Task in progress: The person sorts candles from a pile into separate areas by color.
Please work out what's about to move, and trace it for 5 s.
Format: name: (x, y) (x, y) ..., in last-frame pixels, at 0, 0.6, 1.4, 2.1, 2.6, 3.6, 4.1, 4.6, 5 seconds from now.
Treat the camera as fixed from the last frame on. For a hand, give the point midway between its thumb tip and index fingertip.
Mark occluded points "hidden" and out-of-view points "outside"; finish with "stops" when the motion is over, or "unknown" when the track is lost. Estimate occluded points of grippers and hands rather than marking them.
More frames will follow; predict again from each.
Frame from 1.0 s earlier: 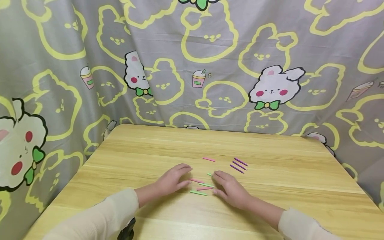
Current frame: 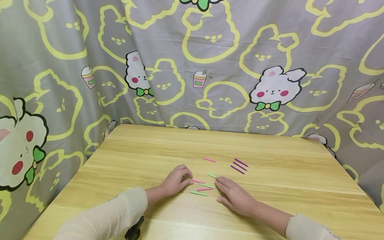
pink candle: (197, 181) (198, 181) (197, 180) (198, 170) (203, 165) (209, 163) stops
left hand: (193, 183) (193, 182) (191, 180) (193, 172) (198, 167) (207, 163) (206, 163) (206, 163) (204, 159)

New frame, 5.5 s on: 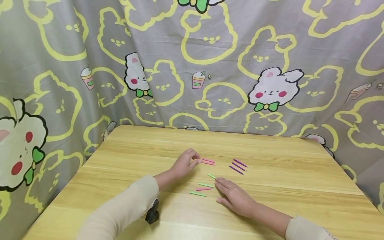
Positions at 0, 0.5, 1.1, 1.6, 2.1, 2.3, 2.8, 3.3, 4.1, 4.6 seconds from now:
left hand: (201, 162) (200, 168) (198, 180) (199, 191) (200, 191) (198, 191) (198, 190) (198, 190) (196, 188) (193, 184)

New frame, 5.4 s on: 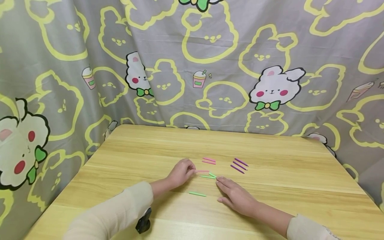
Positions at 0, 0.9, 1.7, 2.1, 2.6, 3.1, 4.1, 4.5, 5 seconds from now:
pink candle: (202, 171) (208, 166) stops
left hand: (195, 173) (204, 165) (203, 166) (202, 165) (202, 170) (203, 179) (201, 180) (200, 180) (197, 178)

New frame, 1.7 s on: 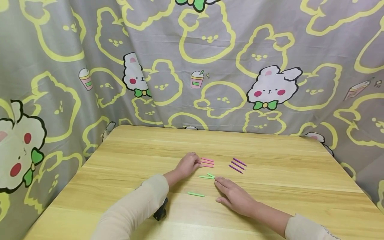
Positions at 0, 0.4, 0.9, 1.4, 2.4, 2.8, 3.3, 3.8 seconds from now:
green candle: (206, 177) (206, 177) (206, 177) (206, 177) (205, 180) (202, 179) (200, 178) (196, 175)
left hand: (201, 166) (201, 165) (200, 170) (201, 179) (200, 180) (198, 180) (195, 178) (191, 176)

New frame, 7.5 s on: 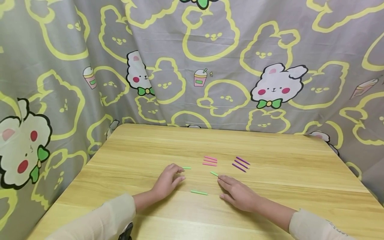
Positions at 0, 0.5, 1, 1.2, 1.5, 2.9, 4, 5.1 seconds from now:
green candle: (199, 193) (199, 193) (199, 193) (199, 193) (200, 193) (198, 192) (189, 179) (185, 173)
left hand: (185, 177) (190, 184) (193, 192) (194, 194) (194, 195) (191, 193) (183, 181) (179, 174)

